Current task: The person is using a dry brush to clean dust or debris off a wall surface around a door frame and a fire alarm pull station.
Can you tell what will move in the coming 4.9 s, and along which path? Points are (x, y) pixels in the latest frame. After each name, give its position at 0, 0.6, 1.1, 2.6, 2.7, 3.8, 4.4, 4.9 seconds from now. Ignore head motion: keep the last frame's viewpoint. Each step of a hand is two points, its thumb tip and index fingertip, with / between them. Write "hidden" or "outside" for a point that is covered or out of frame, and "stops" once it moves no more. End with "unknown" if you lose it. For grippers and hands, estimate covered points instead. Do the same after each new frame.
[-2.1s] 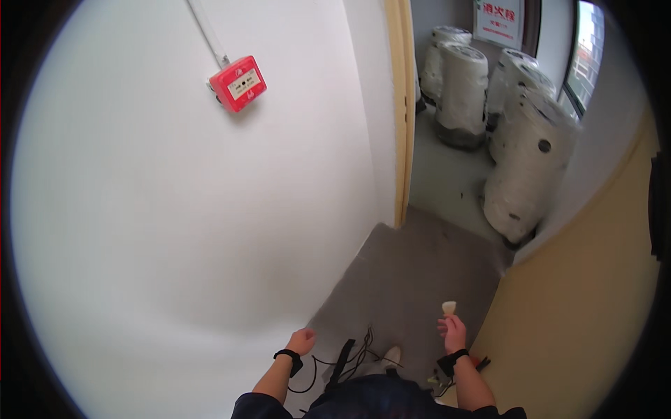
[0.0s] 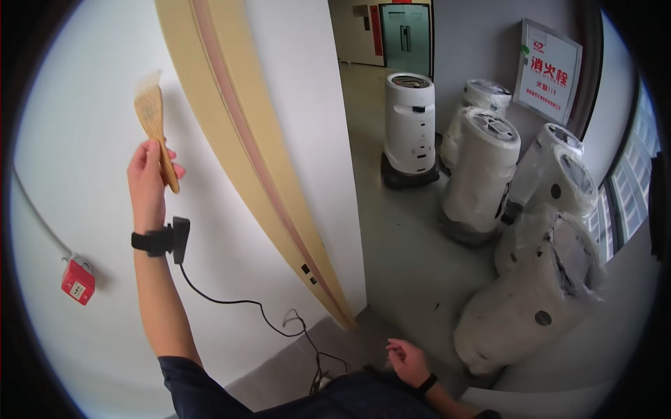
flat wooden brush with white bristles: (154, 128) (277, 288) hidden (271, 262) (280, 311) (219, 418) (226, 411) (177, 347)
left hand: (154, 140)/(167, 145) (269, 289)/(265, 300) (162, 143)/(177, 161) (264, 274)/(265, 285) (276, 310)/(274, 319) outside outside (181, 366)/(189, 368)
right hand: (392, 353)/(392, 342) (396, 351)/(392, 347) (390, 348)/(386, 345) (370, 360)/(368, 355) (365, 363)/(364, 359) unknown

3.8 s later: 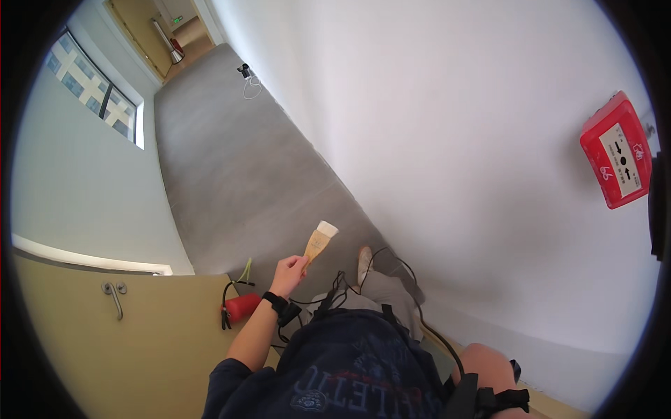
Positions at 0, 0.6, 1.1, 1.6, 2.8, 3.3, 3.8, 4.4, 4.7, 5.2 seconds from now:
flat wooden brush with white bristles: (317, 245) (329, 247) (438, 227) (452, 255) (441, 222) (531, 145) (566, 265) (461, 260) (589, 248) (487, 276)
left hand: (305, 257)/(310, 266) (317, 256)/(320, 265) (411, 238)/(408, 248) (447, 261)/(437, 267) (430, 234)/(426, 241) (519, 160)/(520, 180) (544, 267)/(531, 277) (449, 265)/(441, 269) (562, 266)/(552, 278) (473, 283)/(465, 284)

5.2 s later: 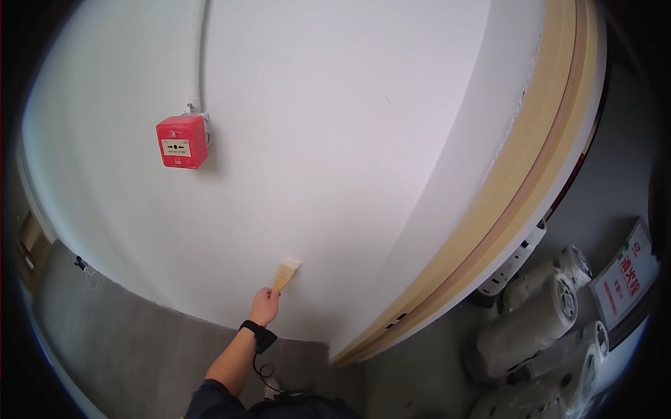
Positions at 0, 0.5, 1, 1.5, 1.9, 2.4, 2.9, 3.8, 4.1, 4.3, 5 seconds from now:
flat wooden brush with white bristles: (283, 277) (290, 218) (286, 208) (303, 307) (309, 184) (363, 230) (323, 334) outside outside outside hidden
left hand: (276, 289)/(277, 296) (283, 243)/(288, 256) (280, 233)/(287, 250) (295, 315)/(297, 324) (302, 211)/(309, 225) (350, 246)/(353, 265) (316, 326)/(301, 336) outside outside outside (434, 401)/(433, 397)
right hand: (364, 400)/(366, 403) (363, 412)/(365, 415) outside outside outside outside outside outside outside outside unknown

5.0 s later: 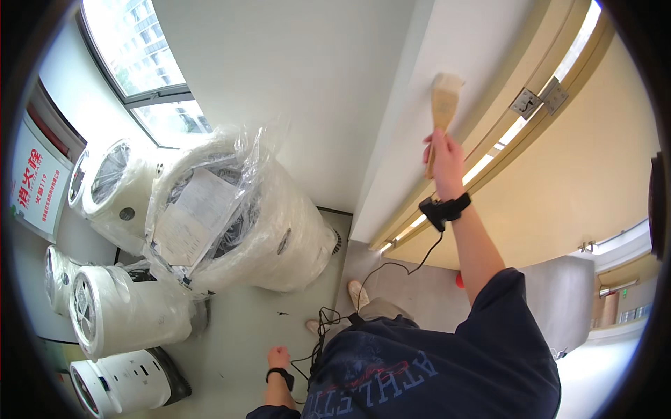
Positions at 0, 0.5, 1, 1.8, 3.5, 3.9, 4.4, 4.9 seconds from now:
flat wooden brush with white bristles: (442, 117) (420, 146) (411, 187) (440, 128) (406, 164) (366, 231) (364, 247) (388, 210)
left hand: (286, 350)/(285, 353) (305, 355)/(303, 356) (306, 354)/(304, 355) (309, 352)/(306, 353) (301, 367)/(298, 379) (304, 369)/(299, 369) (306, 367)/(295, 362) (283, 361)/(279, 361)
right hand: (433, 136)/(422, 151) (423, 150)/(413, 168) (410, 184)/(407, 196) (439, 141)/(429, 161) (403, 176)/(393, 183) (364, 239)/(359, 245) (362, 249)/(360, 253) (389, 216)/(383, 219)

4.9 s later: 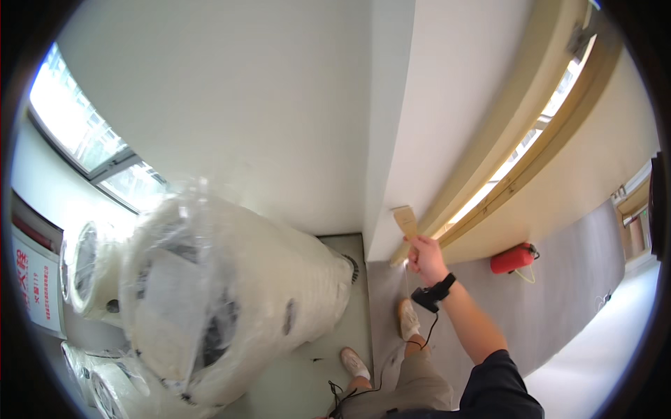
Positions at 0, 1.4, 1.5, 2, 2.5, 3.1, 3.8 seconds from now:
flat wooden brush with white bristles: (409, 228) (390, 220) (374, 215) (345, 195) (312, 415) outside outside
left hand: (332, 418)/(328, 417) (371, 408)/(369, 414) (377, 411)/(376, 415) (403, 416)/(404, 418) outside outside/(431, 418) (364, 414)/(365, 411)
right hand: (413, 236)/(406, 241) (390, 224)/(391, 231) (370, 221)/(375, 228) (332, 192)/(334, 204) (344, 418)/(345, 409) outside outside

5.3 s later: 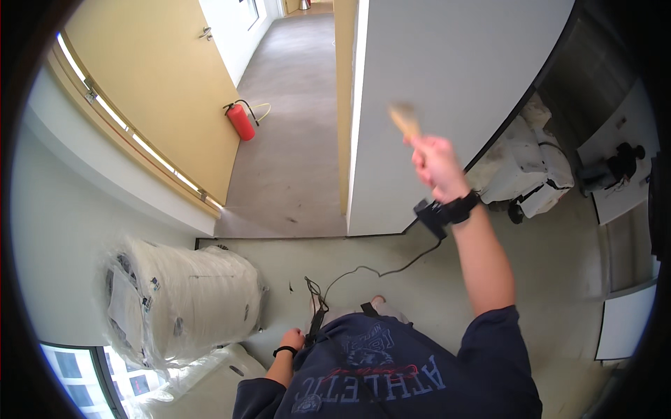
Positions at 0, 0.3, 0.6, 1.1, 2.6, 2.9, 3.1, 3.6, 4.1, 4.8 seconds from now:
flat wooden brush with white bristles: (408, 126) (438, 58) (387, 185) (408, 90) hidden hidden hidden hidden (513, 194) (458, 160)
left hand: (301, 333)/(301, 334) (300, 332)/(299, 332) (299, 329)/(299, 330) (298, 327)/(297, 328) (298, 322)/(298, 323) (299, 321)/(300, 322) (299, 321)/(300, 322) (299, 320)/(299, 321) (292, 324)/(292, 325) (315, 328)/(312, 330)
right hand: (416, 138)/(409, 146) (435, 82)/(424, 90) (387, 192)/(388, 200) (409, 107)/(403, 116) unknown

